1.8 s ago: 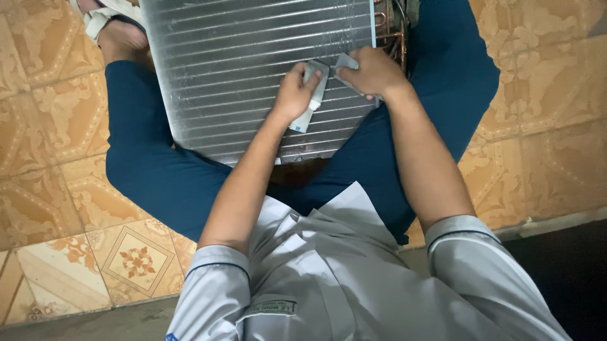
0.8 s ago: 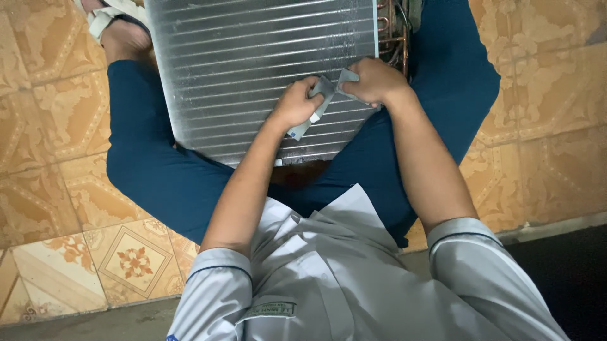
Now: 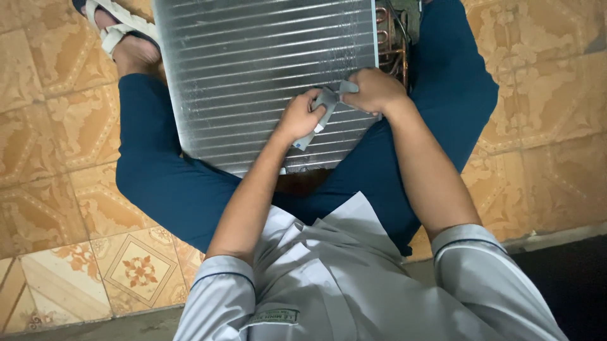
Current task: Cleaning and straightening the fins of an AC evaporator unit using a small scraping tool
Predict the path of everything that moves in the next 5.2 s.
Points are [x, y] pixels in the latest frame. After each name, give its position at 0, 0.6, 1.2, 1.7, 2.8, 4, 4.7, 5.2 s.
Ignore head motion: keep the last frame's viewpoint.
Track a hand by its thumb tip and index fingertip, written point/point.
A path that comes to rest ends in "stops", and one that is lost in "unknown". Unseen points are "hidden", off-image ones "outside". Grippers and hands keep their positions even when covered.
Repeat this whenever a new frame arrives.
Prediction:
grey metal scraper plate with white label: [317, 118] [318, 115] [317, 115] [318, 117] [316, 113] [322, 109] stops
grey metal scraper plate with printed label: [357, 98] [359, 96] [360, 95] [367, 84] [359, 88] stops
left hand: [324, 109]/[324, 97] [322, 109]/[320, 97] [319, 108]/[316, 96] [321, 108]/[318, 97] [318, 103]/[313, 89] [326, 97]/[318, 86] [324, 96]/[322, 84] [324, 95]/[325, 85]
right hand: [347, 100]/[354, 94] [349, 98]/[359, 97] [352, 94]/[362, 95] [357, 82]/[361, 80] [349, 88]/[353, 84] [354, 89]/[356, 77] [353, 89]/[355, 71] [349, 89]/[348, 82]

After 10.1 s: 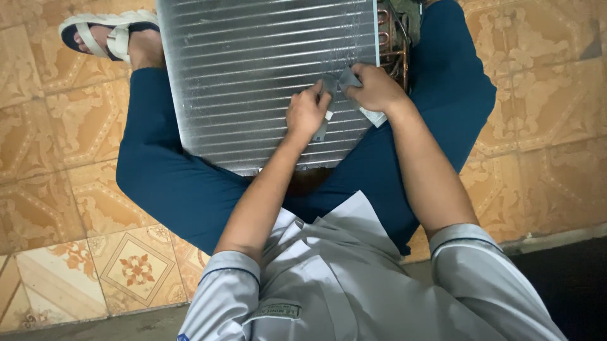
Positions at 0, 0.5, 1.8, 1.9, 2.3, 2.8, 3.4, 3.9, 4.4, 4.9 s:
grey metal scraper plate with white label: [325, 108] [326, 107] [326, 106] [327, 106] [327, 106] [317, 97] [320, 105] [321, 106] [323, 107] [312, 99]
left hand: [326, 97]/[319, 85] [325, 95]/[322, 83] [324, 93]/[323, 80] [324, 91]/[323, 83] [325, 92]/[326, 92] [315, 80]/[321, 81] [319, 93]/[317, 80] [319, 93]/[323, 90] [322, 94]/[323, 95] [309, 84]/[311, 70]
right hand: [351, 91]/[349, 83] [352, 93]/[349, 79] [349, 91]/[349, 80] [348, 92]/[349, 80] [347, 92]/[349, 84] [355, 76]/[352, 67] [352, 85]/[350, 71] [348, 88]/[352, 70] [343, 87]/[344, 80] [357, 73]/[357, 70]

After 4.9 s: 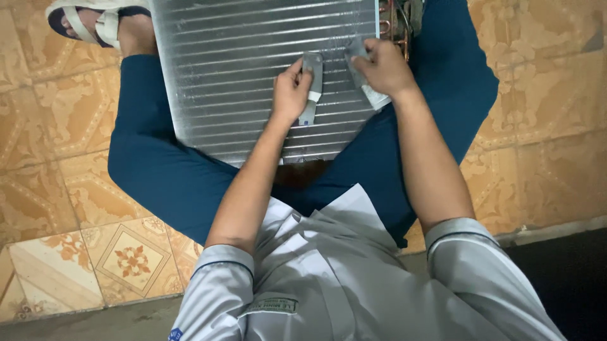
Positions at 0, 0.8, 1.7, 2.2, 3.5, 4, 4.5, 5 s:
grey metal scraper plate with white label: [311, 89] [315, 94] [324, 99] stops
grey metal scraper plate with printed label: [366, 75] [360, 80] stops
left hand: [308, 73]/[310, 59] [314, 80]/[312, 69] [323, 84]/[318, 73] stops
right hand: [358, 62]/[358, 58] [350, 72]/[347, 63] [347, 76]/[348, 70] [349, 73]/[347, 66] [348, 76]/[346, 65] stops

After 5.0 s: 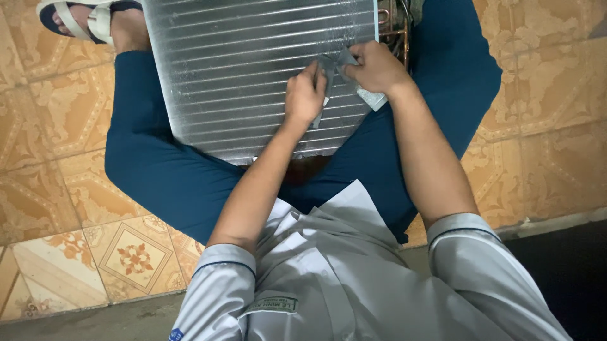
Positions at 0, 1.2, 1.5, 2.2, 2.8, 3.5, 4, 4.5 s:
grey metal scraper plate with white label: [323, 92] [323, 93] [323, 93] [322, 93] [321, 91] [310, 85] [313, 89] [315, 90]
grey metal scraper plate with printed label: [361, 80] [359, 82] [355, 83] [358, 82] [358, 80] [358, 62] stops
left hand: [320, 76]/[316, 64] [320, 76]/[314, 63] [319, 76]/[314, 62] [323, 79]/[319, 62] [325, 76]/[322, 59] [309, 77]/[296, 55] [322, 87]/[302, 51] [322, 86]/[305, 54]
right hand: [347, 71]/[346, 63] [345, 70]/[347, 62] [344, 68]/[346, 54] [343, 68]/[350, 72] [345, 70]/[349, 55] [351, 51]/[352, 37] [351, 66]/[354, 43] [354, 71]/[354, 48]

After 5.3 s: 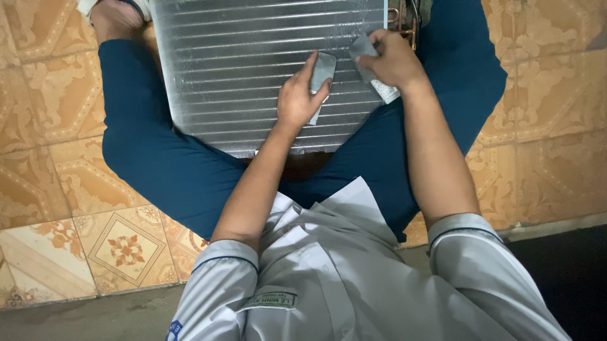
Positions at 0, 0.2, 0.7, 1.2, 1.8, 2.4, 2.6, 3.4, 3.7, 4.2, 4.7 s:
grey metal scraper plate with printed label: [373, 69] [380, 57] [378, 56] [375, 56] [374, 59] [371, 64] [370, 66] [373, 58] [382, 45] [378, 46] [367, 63]
right hand: [361, 62]/[365, 49] [372, 45]/[375, 35] [372, 46]/[376, 28] [365, 52]/[370, 39] [364, 59]/[369, 42] [364, 64]/[366, 46] [364, 64]/[366, 45] [369, 54]/[366, 31] [375, 49]/[384, 15] [372, 46]/[376, 28] [362, 65]/[364, 53]

